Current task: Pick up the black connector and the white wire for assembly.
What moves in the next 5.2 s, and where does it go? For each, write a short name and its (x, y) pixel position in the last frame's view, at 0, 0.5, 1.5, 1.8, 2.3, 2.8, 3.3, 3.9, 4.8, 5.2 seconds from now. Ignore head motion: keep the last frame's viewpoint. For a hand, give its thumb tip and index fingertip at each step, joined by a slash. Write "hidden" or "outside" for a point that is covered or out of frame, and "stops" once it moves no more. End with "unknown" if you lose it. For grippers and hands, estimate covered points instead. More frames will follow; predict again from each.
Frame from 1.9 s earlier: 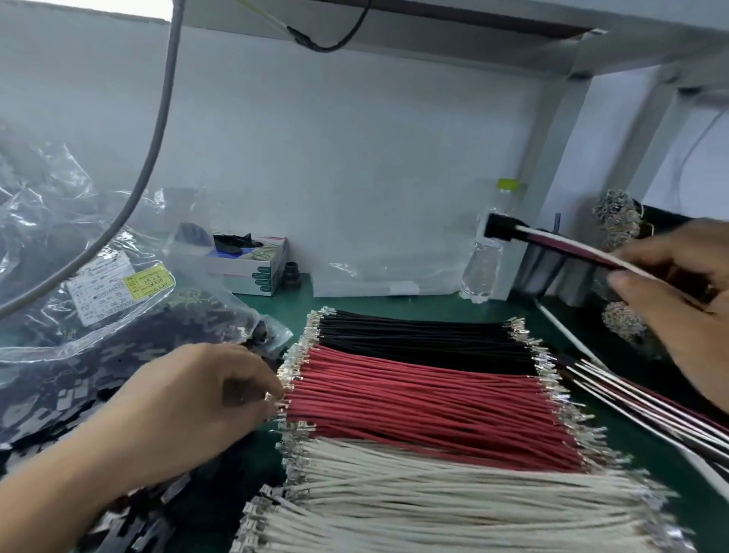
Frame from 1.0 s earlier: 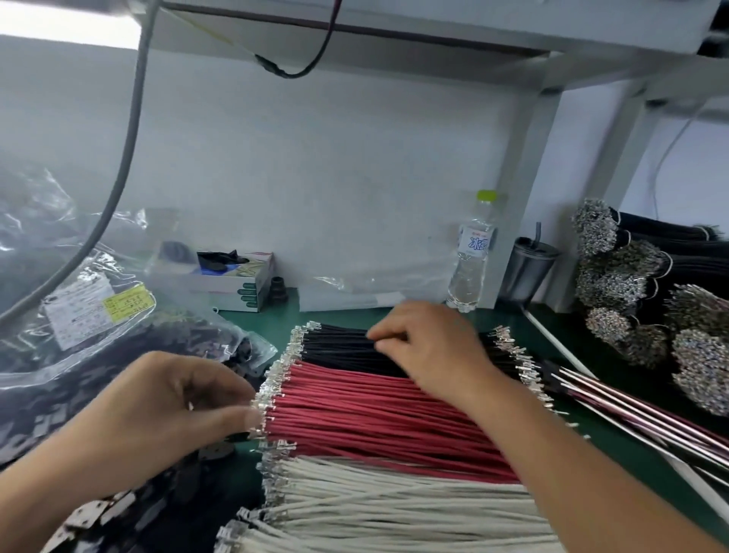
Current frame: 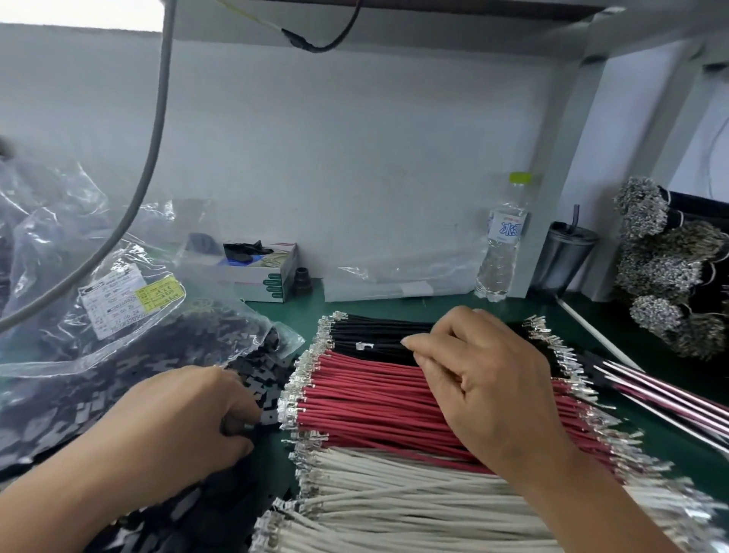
black connector: (233, 424) (252, 343) (318, 388) (324, 396) (324, 393) (290, 346) (310, 353) (315, 362) (317, 386) (329, 376)
black wire: (399, 347) (402, 345) (378, 385) (370, 389) (357, 389) (424, 316) (393, 340) (391, 339) hidden hidden
red wire: hidden hidden hidden hidden hidden hidden (378, 365) (372, 366) (540, 374) (358, 379)
left hand: (249, 446)/(255, 413) (269, 368)/(273, 323) (337, 410)/(341, 376) (344, 425)/(348, 395) (340, 415)/(346, 387) (301, 361)/(298, 342) (299, 367)/(313, 348) (305, 364)/(322, 359) (314, 379)/(330, 382) (333, 385)/(340, 359)
right hand: (421, 350)/(409, 347) (420, 347)/(408, 341) (395, 385)/(388, 386) (383, 383)/(374, 382) (366, 384)/(366, 389) (353, 397)/(353, 391) (384, 375)/(373, 364) (379, 373)/(372, 366) (376, 371)/(385, 380) (368, 376)/(370, 380)

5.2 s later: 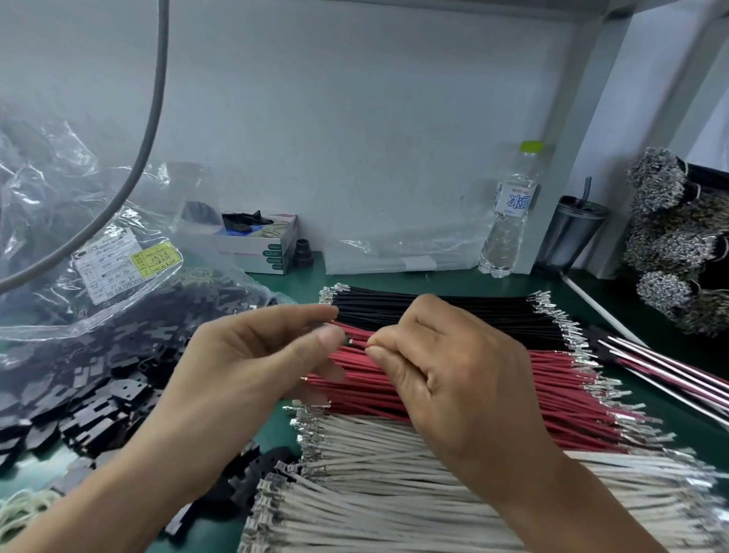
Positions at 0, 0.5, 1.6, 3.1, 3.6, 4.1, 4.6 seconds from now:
black connector: (333, 340) (326, 350) (311, 336) (316, 337) (316, 337) (319, 340) (321, 342)
black wire: hidden hidden (472, 375) (430, 367) (402, 360) (374, 353) hidden
red wire: (362, 344) (357, 356) (460, 348) (412, 344) hidden hidden hidden
white wire: hidden hidden hidden (416, 309) (352, 345) (364, 342) (363, 352)
left hand: (337, 348)/(343, 324) (341, 371)/(345, 346) (323, 348)/(324, 329) (324, 353)/(328, 329) (329, 359)/(334, 331) (338, 356)/(336, 331) (337, 362)/(337, 334)
right hand: (372, 341)/(374, 346) (367, 350)/(367, 359) (347, 448)/(354, 451) (429, 310)/(411, 302) (380, 348)/(368, 344) (384, 337)/(371, 333) (374, 357)/(369, 351)

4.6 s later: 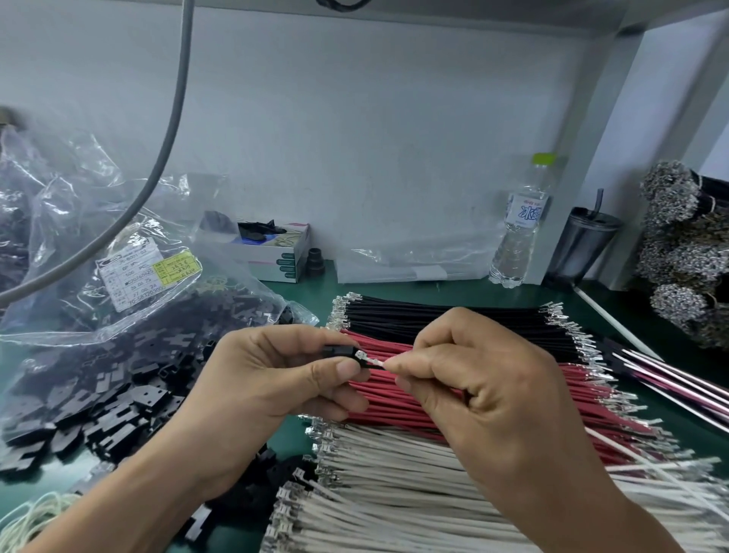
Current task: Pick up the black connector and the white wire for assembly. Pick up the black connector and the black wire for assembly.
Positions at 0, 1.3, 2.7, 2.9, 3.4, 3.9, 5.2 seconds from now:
black connector: (339, 352) (354, 371) hidden hidden hidden hidden hidden
black connector: hidden hidden hidden hidden (248, 330) (318, 346) (355, 378)
black wire: hidden hidden hidden hidden (399, 281) (466, 362) (436, 375)
left hand: (356, 373)/(355, 344) (368, 392)/(375, 361) (252, 389)/(249, 382) (261, 380)/(252, 382) (259, 321)/(270, 323) (341, 360)/(357, 300) (373, 398)/(379, 359)
right hand: (392, 369)/(387, 363) (389, 370)/(398, 378) (593, 332)/(583, 330) (410, 313)/(397, 301) (419, 284)/(402, 284) (428, 360)/(420, 355) (401, 366)/(394, 368)

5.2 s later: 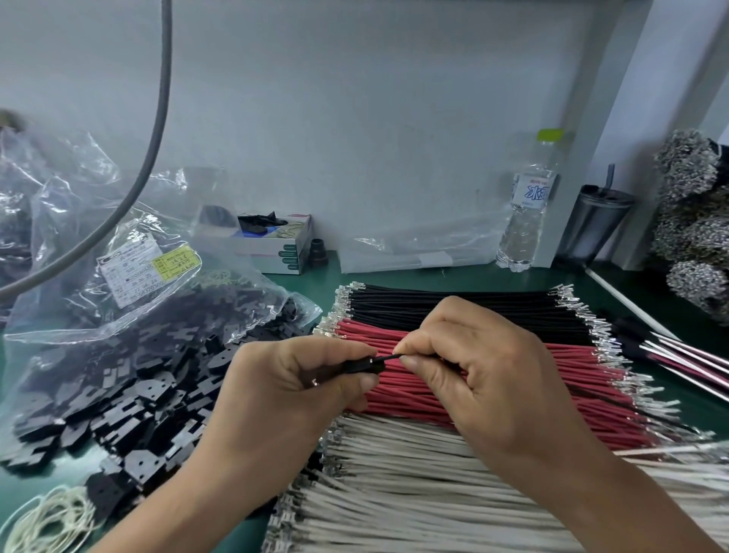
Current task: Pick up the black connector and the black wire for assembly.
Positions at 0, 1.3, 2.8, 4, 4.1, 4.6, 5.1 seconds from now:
black connector: (355, 366) (310, 298) (343, 329) (348, 368) (339, 362) (343, 352) (360, 353)
black wire: (439, 360) (444, 278) hidden hidden hidden hidden hidden
red wire: hidden hidden (397, 329) (391, 373) (384, 369) (384, 351) (380, 353)
left hand: (374, 385)/(379, 345) (301, 307)/(308, 292) (329, 336)/(349, 317) (349, 362)/(358, 360) (341, 351)/(356, 349) (344, 346)/(357, 340) (363, 355)/(369, 329)
right hand: (401, 352)/(395, 355) (537, 303)/(549, 272) (409, 332)/(404, 342) (399, 371)/(399, 382) (392, 365)/(393, 380) (396, 343)/(394, 358) (389, 350)/(390, 364)

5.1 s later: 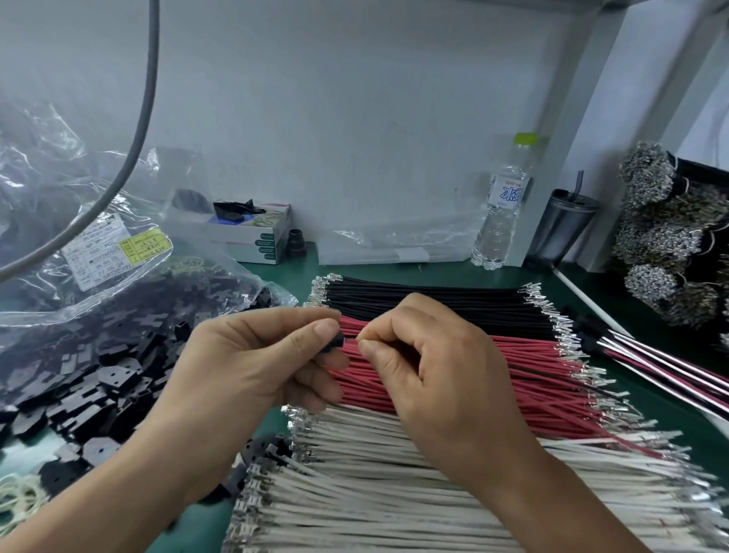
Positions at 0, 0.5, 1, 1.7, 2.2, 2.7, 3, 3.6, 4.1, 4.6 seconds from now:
black connector: (333, 341) (326, 345) (306, 327) (313, 326) (313, 328) (319, 340) (319, 348) (323, 347) (307, 319) (598, 298)
black wire: hidden hidden (465, 355) (376, 340) hidden hidden hidden hidden (364, 332) hidden
red wire: (353, 341) (355, 352) (442, 330) hidden hidden hidden hidden hidden (369, 328) hidden
white wire: hidden hidden hidden (450, 351) (375, 344) (416, 353) (378, 355) (425, 369) (392, 328) (710, 334)
left hand: (336, 342)/(343, 318) (341, 359)/(347, 352) (319, 344)/(327, 324) (323, 346)/(331, 315) (324, 354)/(336, 321) (334, 362)/(342, 344) (337, 369)/(343, 353) (337, 368)/(344, 348) (317, 336)/(321, 312) (231, 358)/(232, 340)
right hand: (362, 338)/(362, 352) (361, 347)/(364, 357) (327, 427)/(340, 397) (397, 339)/(390, 349) (387, 343)/(382, 350) (388, 343)/(387, 357) (389, 346)/(391, 357) (376, 354)/(375, 362) (388, 328)/(388, 319) (725, 349)/(693, 335)

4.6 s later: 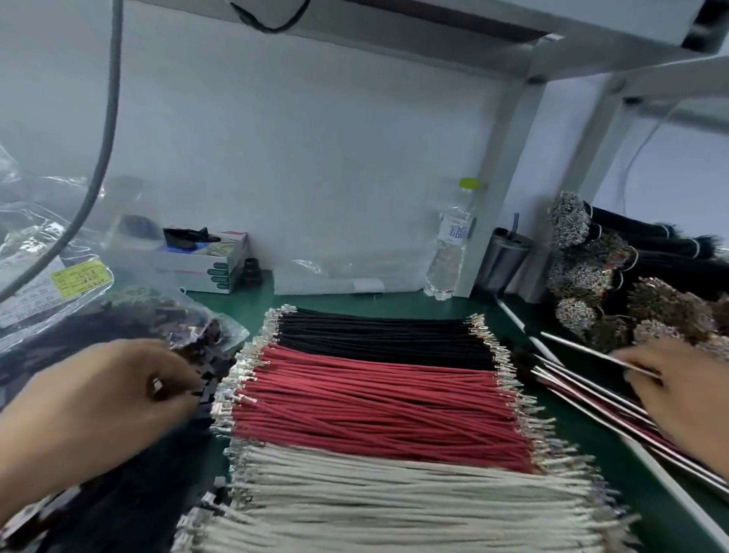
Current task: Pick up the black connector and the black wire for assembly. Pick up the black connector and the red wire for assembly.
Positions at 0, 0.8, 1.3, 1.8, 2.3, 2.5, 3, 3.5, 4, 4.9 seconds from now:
black connector: hidden hidden (163, 357) (203, 362) (251, 368) (254, 370) (261, 374) (262, 377) (261, 374) (266, 384)
black wire: hidden hidden (341, 307) (390, 331) (364, 367) (365, 359) (366, 371) (316, 374) (363, 371) (345, 380)
left hand: (173, 396)/(176, 376) (189, 449)/(210, 413) (192, 358)/(204, 357) (192, 325)/(200, 307) (264, 392)/(271, 355) (262, 392)/(273, 357) (271, 397)/(282, 360) (273, 397)/(280, 366) (271, 396)/(283, 366) (277, 407)/(283, 374)
right hand: (633, 376)/(608, 364) (328, 341)/(323, 332) (353, 304)/(344, 305) (374, 338)/(365, 329) (335, 368)/(330, 363) (342, 364)/(326, 356) (331, 375)/(324, 368) (328, 370)/(322, 368) (328, 376)/(318, 370) (304, 381)/(305, 382)

